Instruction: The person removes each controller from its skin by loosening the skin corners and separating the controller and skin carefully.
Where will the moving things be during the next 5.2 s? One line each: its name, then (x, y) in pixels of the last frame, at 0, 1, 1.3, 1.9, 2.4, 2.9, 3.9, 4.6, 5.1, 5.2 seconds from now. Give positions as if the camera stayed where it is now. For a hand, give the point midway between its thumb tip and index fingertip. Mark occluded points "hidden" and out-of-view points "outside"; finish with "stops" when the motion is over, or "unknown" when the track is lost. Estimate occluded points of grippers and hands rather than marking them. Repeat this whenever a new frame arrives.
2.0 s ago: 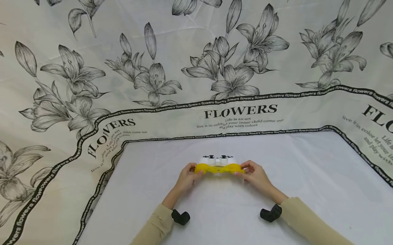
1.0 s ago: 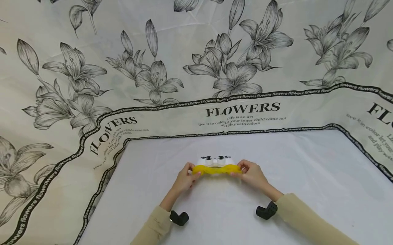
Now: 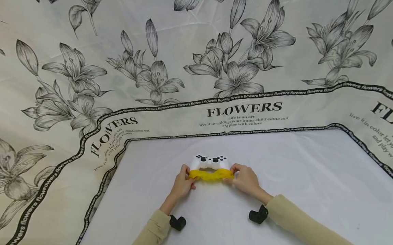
yellow silicone controller skin: (211, 176) (212, 176) (214, 179) (215, 178) (218, 178) (222, 176) (223, 174) (226, 174) stops
left hand: (199, 174) (201, 174) (204, 175) (207, 175) (211, 173) (214, 172) (216, 168) (220, 171) (216, 170) (217, 170)
right hand: (232, 177) (233, 176) (234, 176) (234, 173) (235, 173) (239, 171) (241, 166) (249, 163) (246, 167) (246, 168)

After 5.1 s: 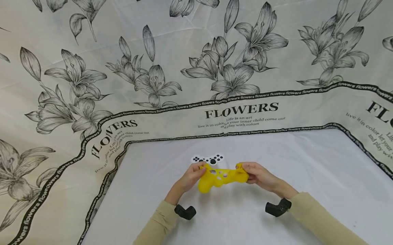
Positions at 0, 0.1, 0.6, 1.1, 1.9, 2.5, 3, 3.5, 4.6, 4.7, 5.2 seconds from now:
yellow silicone controller skin: (223, 177) (223, 177) (226, 176) (226, 174) (231, 180) (232, 179) (230, 179) (231, 181) (236, 183) (237, 183) (246, 180)
left hand: (215, 170) (215, 170) (219, 170) (218, 165) (220, 167) (223, 172) (221, 174) (219, 178) (224, 184) (224, 184) (231, 179)
right hand: (244, 167) (243, 168) (242, 172) (245, 169) (247, 172) (250, 168) (251, 171) (250, 175) (260, 182) (260, 181) (269, 177)

